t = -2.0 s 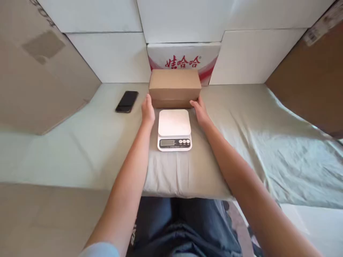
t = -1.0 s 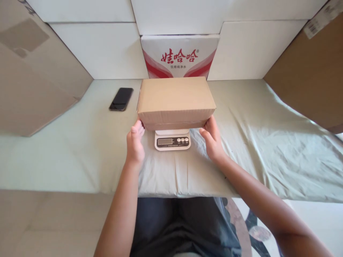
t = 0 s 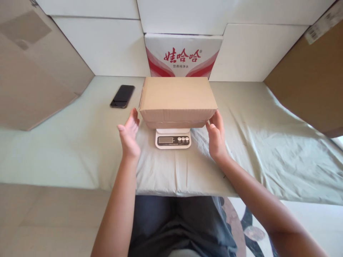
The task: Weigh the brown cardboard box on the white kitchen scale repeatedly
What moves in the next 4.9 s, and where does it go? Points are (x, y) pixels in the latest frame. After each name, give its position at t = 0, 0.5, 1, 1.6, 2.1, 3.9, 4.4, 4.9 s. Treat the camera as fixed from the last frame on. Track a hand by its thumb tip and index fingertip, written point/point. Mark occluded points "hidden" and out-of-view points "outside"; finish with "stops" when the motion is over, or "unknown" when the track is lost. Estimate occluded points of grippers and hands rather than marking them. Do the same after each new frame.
brown cardboard box: (178, 103) (178, 103) (177, 103) (179, 103) (180, 68) (173, 83) (179, 95) (178, 102)
left hand: (116, 124)/(136, 108) (130, 124)/(142, 111) (131, 128)/(140, 109) (135, 130)/(144, 112) (125, 86)/(148, 78) (147, 88)/(152, 92) (143, 120)/(146, 111) (136, 123)/(145, 113)
right hand: (210, 123)/(211, 105) (210, 120)/(208, 107) (212, 121)/(207, 106) (212, 123)/(203, 107) (221, 76)/(210, 72) (200, 89)/(192, 83) (212, 121)/(206, 101) (206, 127)/(204, 108)

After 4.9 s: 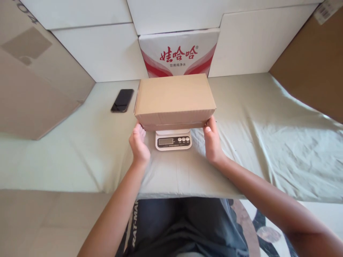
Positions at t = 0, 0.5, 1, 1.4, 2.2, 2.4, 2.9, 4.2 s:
brown cardboard box: (175, 103) (174, 103) (175, 104) (175, 104) (175, 104) (175, 104) (175, 104) (178, 84)
left hand: (133, 127)/(144, 116) (134, 126)/(143, 115) (127, 123)/(138, 111) (127, 122)/(141, 111) (129, 121)/(142, 110) (129, 121)/(143, 111) (128, 122)/(140, 110) (130, 107)/(144, 96)
right hand: (206, 126)/(202, 106) (207, 122)/(203, 104) (217, 116)/(210, 102) (217, 114)/(210, 102) (218, 111)/(209, 105) (218, 111)/(209, 105) (218, 112)/(209, 104) (214, 101)/(212, 80)

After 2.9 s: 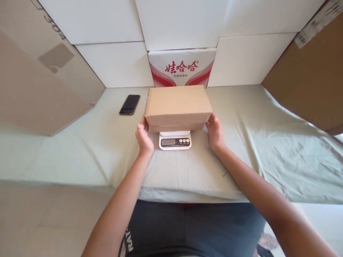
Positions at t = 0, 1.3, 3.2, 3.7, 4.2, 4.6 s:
brown cardboard box: (177, 109) (181, 92) (176, 85) (180, 109) stops
left hand: (137, 123)/(147, 113) (140, 110)/(151, 101) (144, 95)/(154, 94) (142, 126)/(154, 118) stops
right hand: (215, 117)/(208, 110) (210, 108)/(209, 90) (194, 97)/(194, 85) (199, 130)/(201, 113) stops

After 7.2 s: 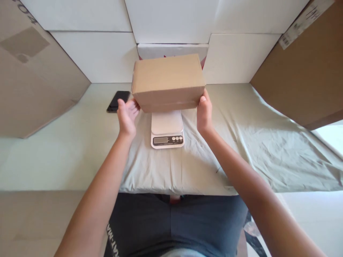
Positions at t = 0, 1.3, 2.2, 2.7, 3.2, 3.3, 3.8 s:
brown cardboard box: (168, 84) (166, 91) (165, 77) (170, 103) (170, 105) stops
left hand: (117, 103)/(140, 99) (123, 96)/(138, 95) (119, 94)/(139, 88) (125, 125)/(141, 114) (127, 127)/(141, 116) (127, 126)/(140, 116) (110, 127)/(122, 109)
right hand: (202, 99)/(194, 84) (192, 96)/(186, 92) (186, 98)/(190, 80) (190, 127)/(194, 107) (190, 126)/(193, 108) (190, 126)/(194, 108) (204, 121)/(209, 105)

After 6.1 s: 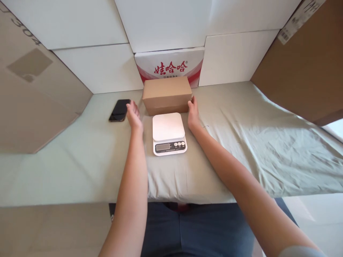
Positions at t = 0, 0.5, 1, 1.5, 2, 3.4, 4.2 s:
brown cardboard box: (167, 96) (165, 96) (164, 93) (170, 108) (168, 111) stops
left hand: (124, 102)/(133, 100) (134, 105)/(144, 101) (130, 102)/(141, 99) (129, 136)/(143, 122) (129, 134)/(143, 123) (124, 134)/(134, 120) (121, 132)/(132, 116)
right hand: (189, 99)/(191, 95) (183, 101)/(183, 96) (182, 101)/(184, 92) (193, 130)/(196, 110) (190, 133)/(193, 113) (195, 130)/(200, 111) (200, 124)/(203, 110)

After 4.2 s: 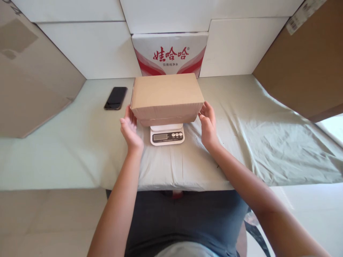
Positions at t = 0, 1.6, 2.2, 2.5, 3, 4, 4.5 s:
brown cardboard box: (167, 100) (166, 74) (164, 84) stops
left hand: (117, 118)/(129, 103) (128, 86)/(139, 84) (134, 92)/(141, 88) (134, 90)/(142, 87) (135, 89)/(144, 89) (137, 90)/(144, 90) unknown
right hand: (200, 115)/(203, 101) (191, 91)/(192, 80) (181, 99)/(188, 89) (175, 134)/(181, 105) (175, 135)/(174, 107) (180, 93)/(181, 86) (181, 94)/(183, 86)

